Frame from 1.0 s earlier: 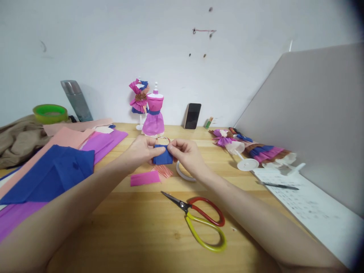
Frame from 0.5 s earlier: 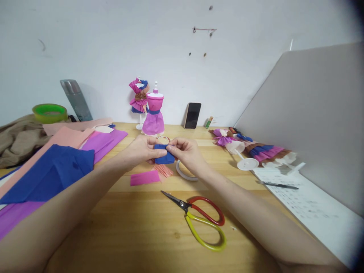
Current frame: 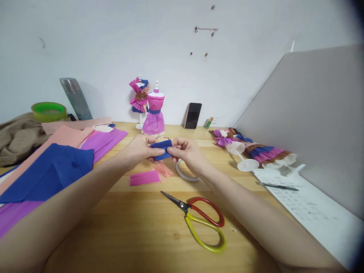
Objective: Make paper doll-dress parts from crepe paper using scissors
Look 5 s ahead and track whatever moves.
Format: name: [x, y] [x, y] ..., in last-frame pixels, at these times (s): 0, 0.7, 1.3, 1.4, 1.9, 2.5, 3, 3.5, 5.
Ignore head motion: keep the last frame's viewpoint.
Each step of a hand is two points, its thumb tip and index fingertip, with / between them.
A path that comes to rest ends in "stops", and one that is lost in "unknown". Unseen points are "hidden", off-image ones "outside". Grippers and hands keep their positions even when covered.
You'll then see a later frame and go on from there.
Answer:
small blue crepe paper piece: [162, 150] [162, 144] [163, 147] [164, 146] [167, 146] [170, 139] [166, 136] stops
left hand: [170, 153]/[168, 151] [168, 141]/[160, 143] [164, 141]/[159, 143] [164, 141]/[159, 144] [164, 140]/[161, 137] [161, 142]/[164, 135] [163, 137]/[160, 138] [167, 138]/[164, 140] [164, 140]/[159, 137]
right hand: [165, 150]/[171, 151] [166, 148]/[171, 150] [168, 146]/[171, 147] [169, 143]/[174, 146] [173, 141]/[175, 140] [176, 138]/[178, 137] [175, 141]/[176, 132] [173, 139]/[176, 141] [173, 142]/[181, 142]

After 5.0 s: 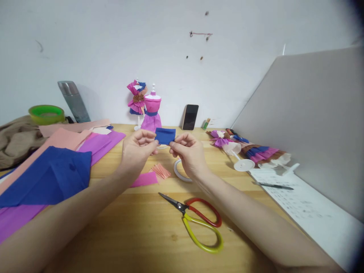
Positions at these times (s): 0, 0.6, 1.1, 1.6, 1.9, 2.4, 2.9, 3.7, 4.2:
left hand: [160, 141]/[156, 139] [156, 141]/[160, 138] [155, 142]/[161, 140] [160, 140]/[159, 140] [161, 140]/[158, 140] [161, 142]/[157, 141] [159, 142]/[157, 141] [155, 145]/[163, 142] [156, 141]/[158, 138]
right hand: [170, 143]/[177, 144] [170, 142]/[171, 139] [172, 141]/[170, 140] [170, 143]/[172, 143] [170, 144]/[173, 144] [168, 145]/[172, 145] [168, 144]/[168, 141] [169, 144]/[168, 141] [169, 143]/[168, 138]

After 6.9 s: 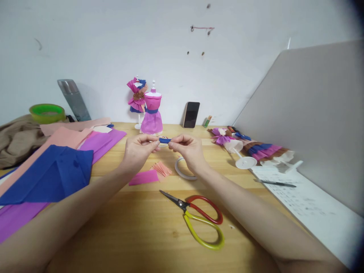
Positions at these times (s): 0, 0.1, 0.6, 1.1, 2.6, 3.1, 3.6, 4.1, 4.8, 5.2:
small blue crepe paper piece: [164, 141] [164, 141] [164, 141] [164, 140] [163, 141] [163, 144] [166, 148] [162, 149] [160, 150] [160, 153]
left hand: [163, 141]/[159, 140] [163, 141]/[159, 140] [161, 142]/[159, 140] [159, 141]/[158, 139] [156, 141]/[161, 141] [154, 144]/[157, 147] [164, 152]/[168, 143] [160, 150]/[160, 152] [154, 150]/[159, 155] [161, 155]/[163, 157]
right hand: [168, 144]/[172, 144] [168, 144]/[172, 144] [168, 144]/[170, 143] [168, 144]/[170, 142] [168, 144]/[166, 141] [169, 145]/[169, 146] [168, 147]/[169, 151] [164, 150]/[165, 151] [163, 155]/[160, 144] [164, 153]/[165, 157]

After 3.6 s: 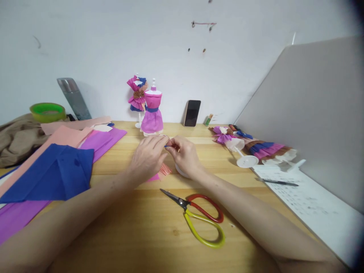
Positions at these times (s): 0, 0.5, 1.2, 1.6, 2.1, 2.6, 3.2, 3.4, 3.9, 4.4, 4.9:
small blue crepe paper piece: [166, 147] [162, 148] [160, 148] [160, 152] [159, 154] [157, 153] [156, 153] [160, 154] [156, 160] [140, 181] [144, 170]
left hand: [164, 151]/[168, 142] [161, 149]/[161, 151] [154, 149]/[159, 154] [161, 154]/[163, 156] [157, 155]/[149, 159] [153, 157]/[148, 160] [157, 154]/[156, 154] [158, 155]/[155, 161] [148, 161]/[146, 168] [134, 177]/[131, 182] [138, 167]/[138, 173]
right hand: [168, 146]/[169, 149] [165, 148]/[165, 150] [163, 154]/[160, 143] [164, 152]/[166, 156] [163, 154]/[165, 157] [163, 154]/[165, 158] [164, 156]/[165, 159] [162, 155]/[163, 159] [165, 157]/[167, 161] [164, 173]/[168, 172] [167, 170]/[169, 173]

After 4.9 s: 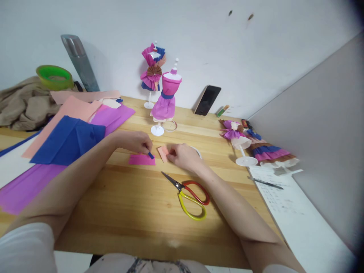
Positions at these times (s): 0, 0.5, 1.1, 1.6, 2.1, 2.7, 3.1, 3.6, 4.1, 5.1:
small blue crepe paper piece: [151, 155] [153, 149] [154, 148] [149, 149] stops
pleated peach crepe paper piece: [164, 154] [165, 152] [168, 149] [170, 146] [169, 144] [166, 147] [163, 148] [165, 144] [165, 140] [165, 145]
left hand: [145, 151]/[145, 156] [149, 146]/[152, 149] [149, 148]/[151, 148] [166, 146]/[169, 145] [170, 140]/[164, 143] [171, 140]/[166, 145] [170, 141]/[164, 144] [167, 137]/[162, 140] [172, 142]/[165, 140] [168, 146]/[160, 152]
right hand: [170, 156]/[172, 158] [171, 155]/[171, 158] [173, 154]/[176, 156] [172, 153]/[172, 154] [174, 142]/[170, 143] [170, 146]/[164, 145] [166, 149]/[162, 150] [167, 149]/[164, 141] [172, 141]/[170, 142] [167, 144]/[171, 148]

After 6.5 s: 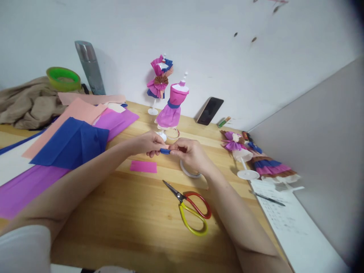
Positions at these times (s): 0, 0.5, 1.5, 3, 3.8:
small blue crepe paper piece: [165, 151] [166, 152] [172, 144] [172, 146] [171, 152]
pleated peach crepe paper piece: [165, 146] [166, 149] [168, 156] [171, 152] [167, 147]
left hand: [170, 149]/[161, 154] [166, 152]/[159, 156] [165, 148]/[163, 152] [169, 148]/[171, 149] [168, 145]/[169, 148]

